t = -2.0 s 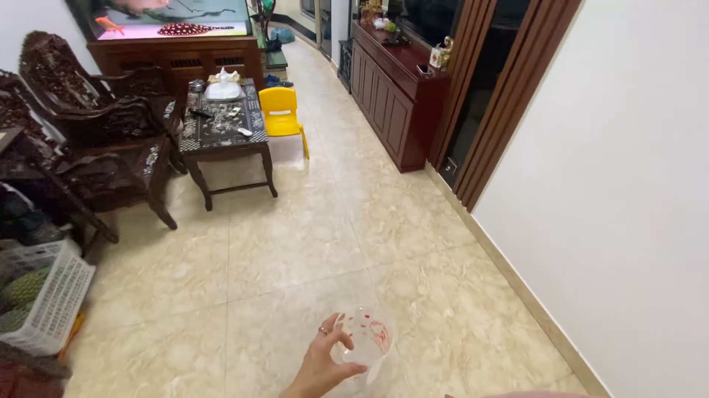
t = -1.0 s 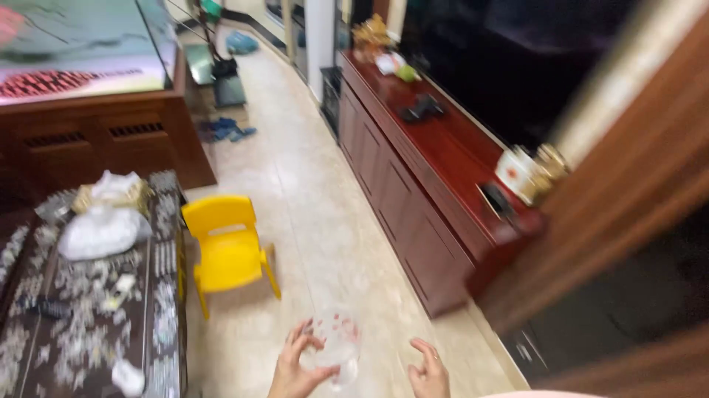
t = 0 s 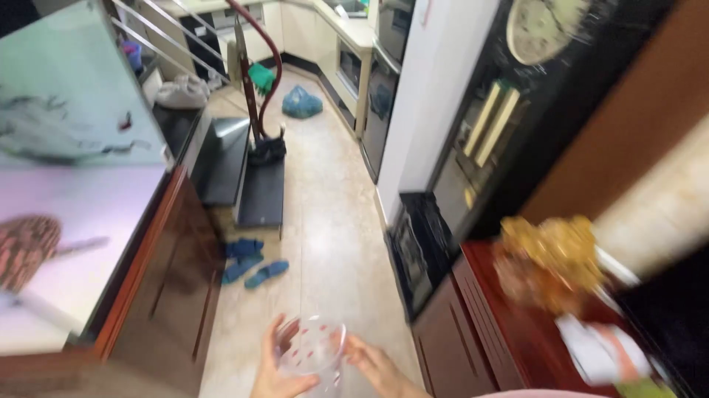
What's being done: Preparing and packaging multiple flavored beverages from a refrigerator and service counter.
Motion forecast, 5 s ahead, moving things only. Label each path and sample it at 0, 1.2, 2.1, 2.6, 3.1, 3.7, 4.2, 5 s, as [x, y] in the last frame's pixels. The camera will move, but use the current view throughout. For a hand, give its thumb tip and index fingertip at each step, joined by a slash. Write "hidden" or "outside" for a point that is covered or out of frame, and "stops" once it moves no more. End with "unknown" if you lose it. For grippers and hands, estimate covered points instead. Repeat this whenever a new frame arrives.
clear plastic cup with red print: [312, 354] [334, 49] [356, 17] [362, 20] [366, 16] outside outside outside
black refrigerator door: [393, 33] [393, 33] [430, 19] outside outside stops
left hand: [319, 380]/[290, 316] [334, 54]/[326, 40] [351, 18]/[364, 14] [356, 20]/[375, 18] [359, 14]/[379, 16] outside outside outside
right hand: [363, 349]/[351, 329] [377, 70]/[381, 72] [379, 52]/[381, 54] unknown

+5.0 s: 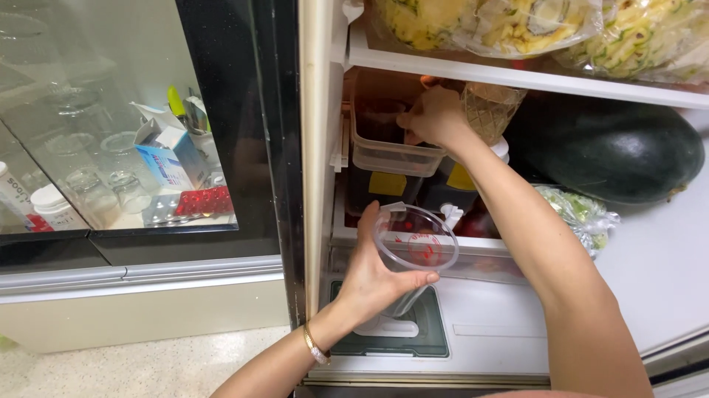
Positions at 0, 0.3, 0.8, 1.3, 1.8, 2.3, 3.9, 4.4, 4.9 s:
clear plastic cup with red print: [412, 254] [404, 243] [405, 200] [401, 199] [399, 197] [409, 219] hidden hidden hidden
black refrigerator door: outside outside outside outside outside outside hidden [616, 332] hidden
small clear measuring jug: [383, 119] [388, 110] [411, 105] [430, 115] [425, 118] [418, 124] hidden hidden hidden
left hand: [437, 283]/[374, 202] [433, 269]/[363, 196] [446, 193]/[368, 137] [439, 188]/[358, 135] [432, 195]/[359, 142] [431, 239]/[378, 178] unknown
right hand: [398, 126]/[412, 134] [413, 109]/[421, 115] [445, 107]/[450, 109] [470, 140]/[482, 126] [464, 157]/[468, 140] [437, 156]/[448, 141] unknown

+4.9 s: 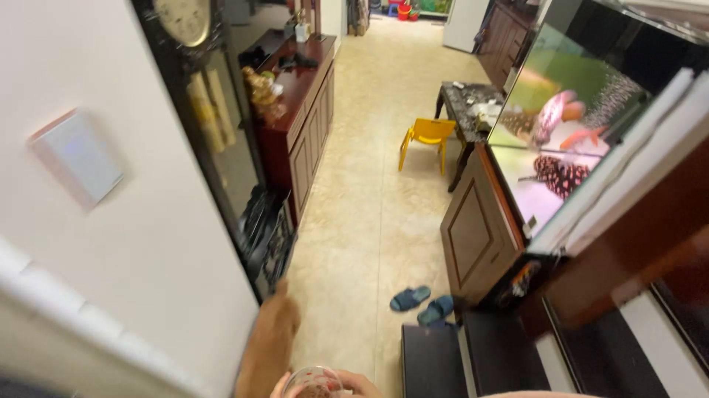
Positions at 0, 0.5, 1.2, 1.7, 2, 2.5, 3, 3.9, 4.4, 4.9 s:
clear plastic cup with red print: hidden [355, 219] [389, 92] [411, 54] [400, 29] [412, 11] outside outside outside outside

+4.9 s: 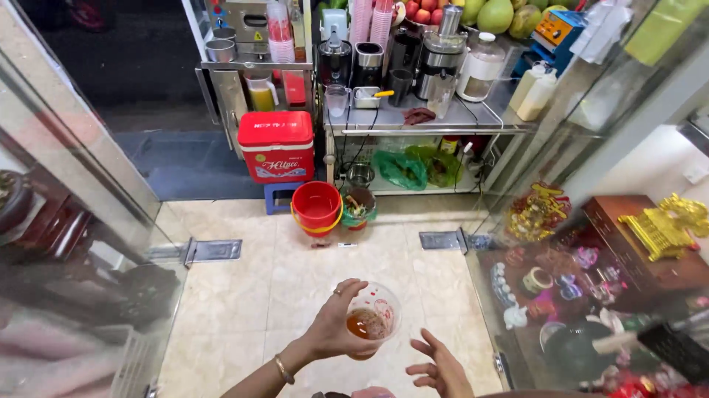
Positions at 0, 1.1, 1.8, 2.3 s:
clear plastic cup with red print: [370, 317] [367, 93] hidden hidden
left hand: [374, 344]/[363, 282] [373, 102]/[359, 84] [503, 266]/[533, 257] outside
right hand: [436, 348]/[420, 335] [439, 169]/[440, 172] [510, 301]/[533, 317] outside

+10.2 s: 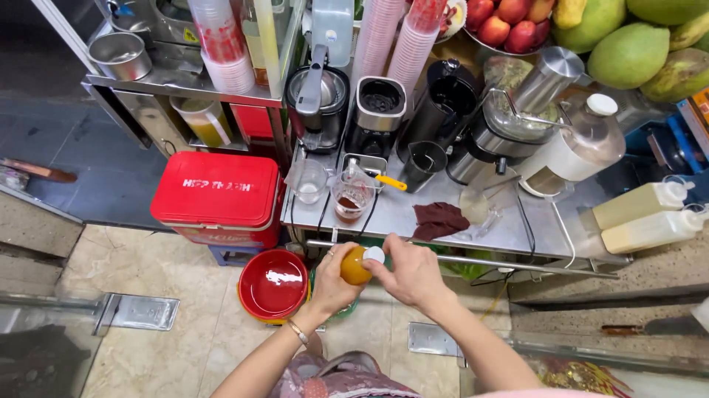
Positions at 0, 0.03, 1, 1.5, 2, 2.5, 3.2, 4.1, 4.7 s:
bottle of orange juice: [357, 265] [354, 259] [368, 183] [370, 179] [371, 179] [332, 180] [301, 198] [287, 204] [283, 208]
white bottle cap: [374, 256] [370, 250] [380, 168] [381, 162] [387, 152] hidden hidden hidden hidden
left hand: [370, 274]/[357, 243] [367, 269]/[355, 239] [378, 200]/[370, 171] [377, 196]/[369, 168] [375, 203]/[368, 174] [348, 188]/[332, 163] [317, 201]/[299, 181] [304, 205]/[284, 187] [298, 212]/[274, 194]
right hand: [369, 264]/[388, 253] [362, 255]/[385, 247] [382, 180]/[380, 161] [384, 167]/[376, 155] [396, 158]/[389, 145] [392, 223]/[390, 210] [350, 161]/[361, 167] [347, 167]/[358, 169] [343, 164]/[346, 168]

